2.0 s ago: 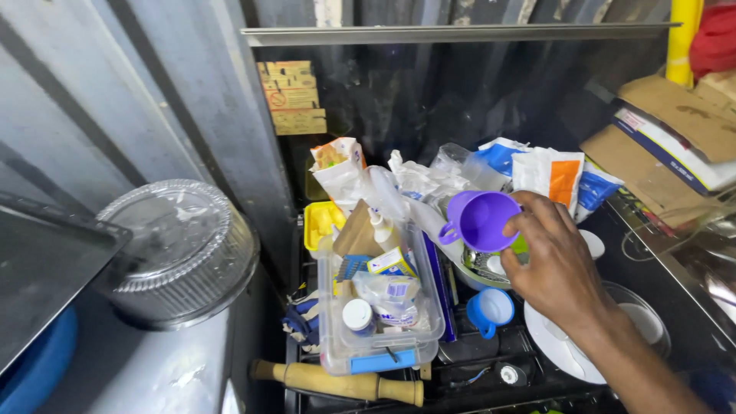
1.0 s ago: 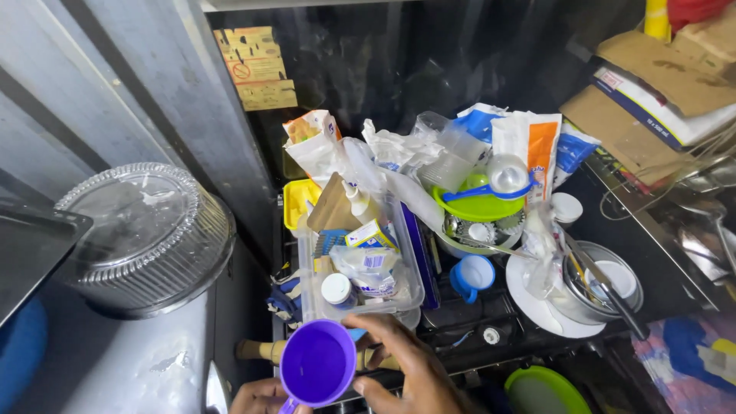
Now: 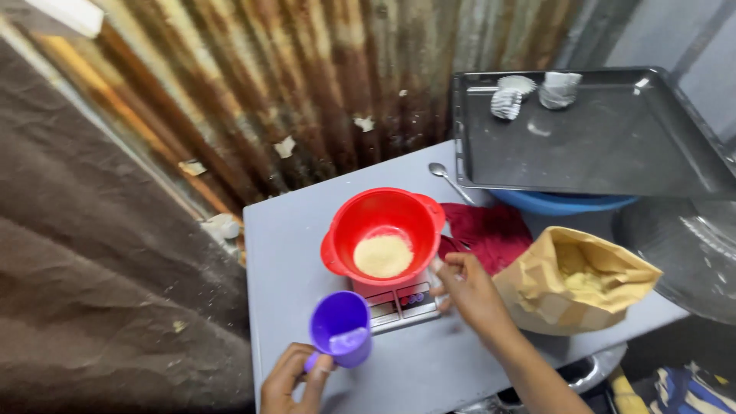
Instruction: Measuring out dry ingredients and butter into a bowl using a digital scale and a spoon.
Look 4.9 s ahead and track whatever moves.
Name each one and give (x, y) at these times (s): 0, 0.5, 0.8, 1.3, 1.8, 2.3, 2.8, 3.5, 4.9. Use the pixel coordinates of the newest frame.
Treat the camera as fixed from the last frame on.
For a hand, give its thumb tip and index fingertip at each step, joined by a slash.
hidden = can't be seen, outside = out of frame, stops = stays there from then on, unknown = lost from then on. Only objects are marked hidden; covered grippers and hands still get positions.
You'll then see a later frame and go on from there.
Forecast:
purple plastic cup: (342, 328) (327, 329) (350, 303) (351, 299) (349, 298) (350, 297) (351, 293) stops
red plastic bowl: (383, 237) (383, 232) (369, 213) (355, 222) (359, 221) (361, 220) (364, 217) (365, 219) (357, 221)
left hand: (327, 359)/(332, 367) (309, 349)/(316, 368) (334, 314)/(337, 336) (336, 302)/(339, 326) (335, 303)/(340, 326) (337, 304)/(339, 324) stops
right hand: (435, 261)/(445, 259) (422, 250)/(433, 259) (409, 235)/(425, 247) (393, 237)/(396, 240) (400, 239)/(398, 235) (400, 236)/(400, 223) (402, 234)/(404, 216) (404, 239)/(408, 219) (397, 242)/(403, 220)

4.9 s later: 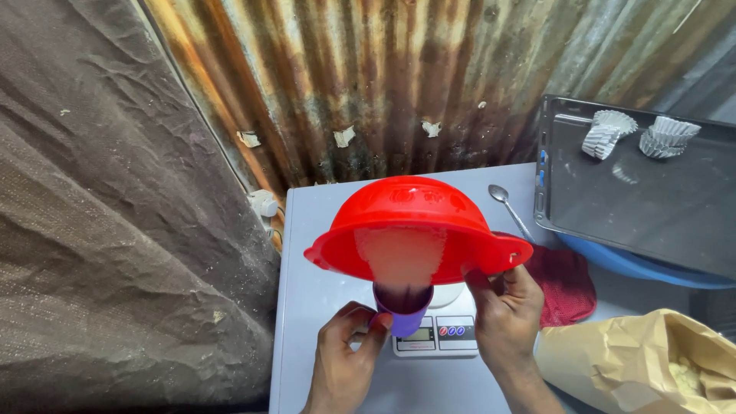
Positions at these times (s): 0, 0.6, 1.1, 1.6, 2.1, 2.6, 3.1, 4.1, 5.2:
purple plastic cup: (403, 307) (403, 304) (403, 304) (401, 305) (396, 309) (376, 309) (364, 307) stops
red plastic bowl: (414, 231) (413, 229) (412, 228) (407, 232) (396, 245) (395, 233) (395, 229) (326, 202) (351, 219)
metal spoon: (511, 209) (511, 209) (511, 209) (511, 209) (511, 209) (511, 209) (511, 209) (481, 196) (338, 216)
left hand: (386, 317)/(383, 339) (388, 317)/(384, 338) (388, 318)/(385, 337) (387, 323)/(383, 339) (380, 327)/(377, 341) (367, 325)/(369, 345) (347, 328)/(346, 334) (300, 240)/(296, 228) (314, 265)/(320, 256)
right hand: (463, 266)/(474, 242) (467, 264)/(485, 232) (466, 263)/(483, 226) (469, 266)/(478, 231) (461, 274)/(459, 282) (444, 271)/(444, 278) (436, 256)/(450, 276) (504, 227)/(497, 218) (393, 239)/(392, 244)

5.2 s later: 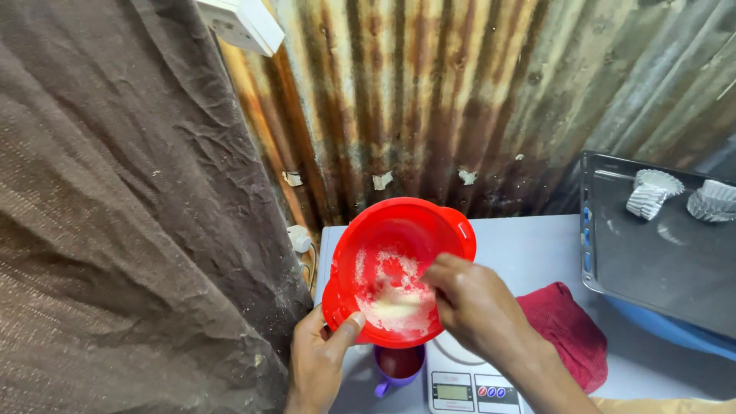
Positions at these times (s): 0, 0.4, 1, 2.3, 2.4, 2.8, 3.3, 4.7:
red plastic bowl: (398, 271) (399, 278) (394, 285) (397, 313) (398, 313) (394, 315) (394, 311) (408, 308)
metal spoon: (412, 286) (418, 301) (424, 304) (442, 322) (443, 323) (431, 339) (403, 353) (437, 367)
left hand: (359, 317)/(364, 307) (362, 325)/(367, 312) (354, 332)/(356, 316) (358, 371)/(360, 364) (359, 373)/(353, 339) (356, 373)/(353, 384) (357, 375)/(349, 394) (375, 364)/(369, 379)
right hand: (441, 296)/(440, 302) (449, 311)/(458, 321) (463, 324)/(444, 326) (472, 347)/(446, 323) (471, 349)/(447, 324) (460, 362)/(438, 343) (422, 376)/(401, 348) (461, 393)/(448, 379)

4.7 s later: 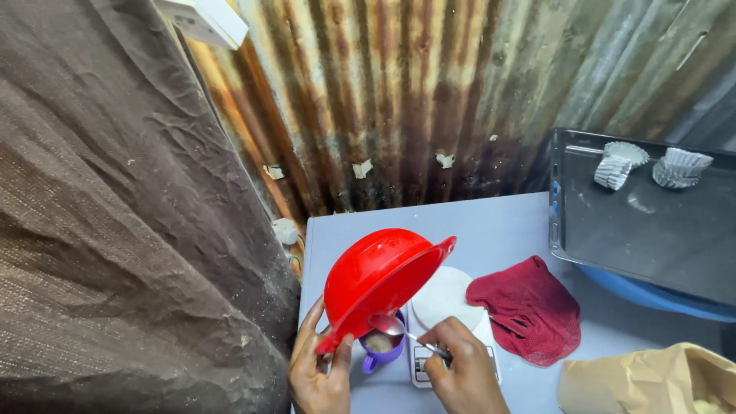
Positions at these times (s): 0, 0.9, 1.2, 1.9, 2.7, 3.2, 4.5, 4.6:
red plastic bowl: (379, 282) (370, 279) (369, 280) (363, 278) (375, 275) (374, 279) stops
metal spoon: (408, 335) (414, 266) (408, 267) (375, 285) (359, 311) (391, 295) (408, 334) (414, 320)
left hand: (350, 335)/(345, 349) (341, 331)/(327, 308) (342, 330)/(328, 305) (330, 327)/(320, 305) (337, 327)/(318, 291) (335, 332)/(314, 301) (337, 338)/(338, 341) (339, 336)/(335, 350)
right hand: (435, 359)/(423, 347) (435, 289)/(420, 270) (431, 288)/(413, 272) (404, 302)/(391, 296) (381, 337)/(366, 323) (417, 318)/(399, 302) (442, 351)/(420, 343) (445, 338)/(425, 329)

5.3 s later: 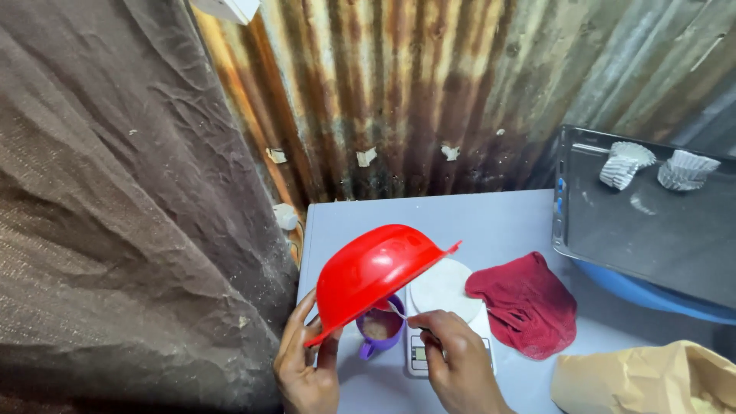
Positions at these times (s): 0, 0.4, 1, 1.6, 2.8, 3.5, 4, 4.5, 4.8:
purple plastic cup: (379, 327) (379, 327) (379, 327) (379, 327) (365, 321) (345, 297) (376, 247) (428, 217) (431, 217)
red plastic bowl: (375, 274) (331, 263) (309, 248) (445, 272) (445, 251) stops
metal spoon: (401, 314) (407, 314) (507, 284) (522, 326) (446, 378) (440, 351) (491, 398) stops
left hand: (339, 325)/(333, 313) (317, 322)/(310, 310) (303, 301)/(298, 290) (402, 253)/(396, 262) (352, 348)/(349, 354) (328, 325)/(329, 329) (349, 272)/(350, 278) (402, 240)/(398, 250) (414, 240)/(409, 246)
right hand: (435, 345)/(410, 325) (426, 337)/(416, 324) (513, 307)/(501, 296) (521, 340)/(515, 337) (448, 387)/(449, 374) (447, 361)/(450, 321) (501, 387)/(497, 403) stops

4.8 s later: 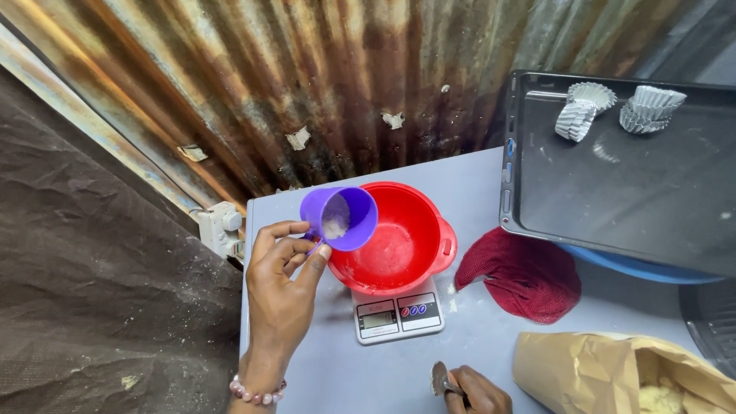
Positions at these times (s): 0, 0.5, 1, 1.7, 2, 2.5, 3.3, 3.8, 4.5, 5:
purple plastic cup: (339, 219) (356, 212) (368, 211) (341, 190) (306, 195) (267, 257) (272, 262) stops
metal spoon: (447, 385) (444, 386) (445, 385) (440, 375) (432, 341) (444, 297) (263, 276) stops
brown paper bag: (621, 376) (621, 376) (621, 376) (621, 376) (621, 376) (621, 376) (621, 376) (621, 376) (576, 404) (489, 331)
left hand: (324, 247)/(322, 254) (350, 246)/(346, 244) (349, 243)/(347, 256) (324, 217)/(318, 219) (280, 224)/(272, 231) (253, 278)/(256, 283) (250, 325)/(232, 304) (405, 370)/(400, 334) outside/(545, 356) (448, 361)/(442, 279)
right hand: (458, 380)/(453, 392) (452, 374)/(450, 390) (458, 369)/(455, 396) (446, 377)/(450, 383) (448, 371)/(442, 347) (462, 343)/(464, 325) (278, 311)/(286, 270) outside outside/(566, 355) (506, 363)/(526, 301)

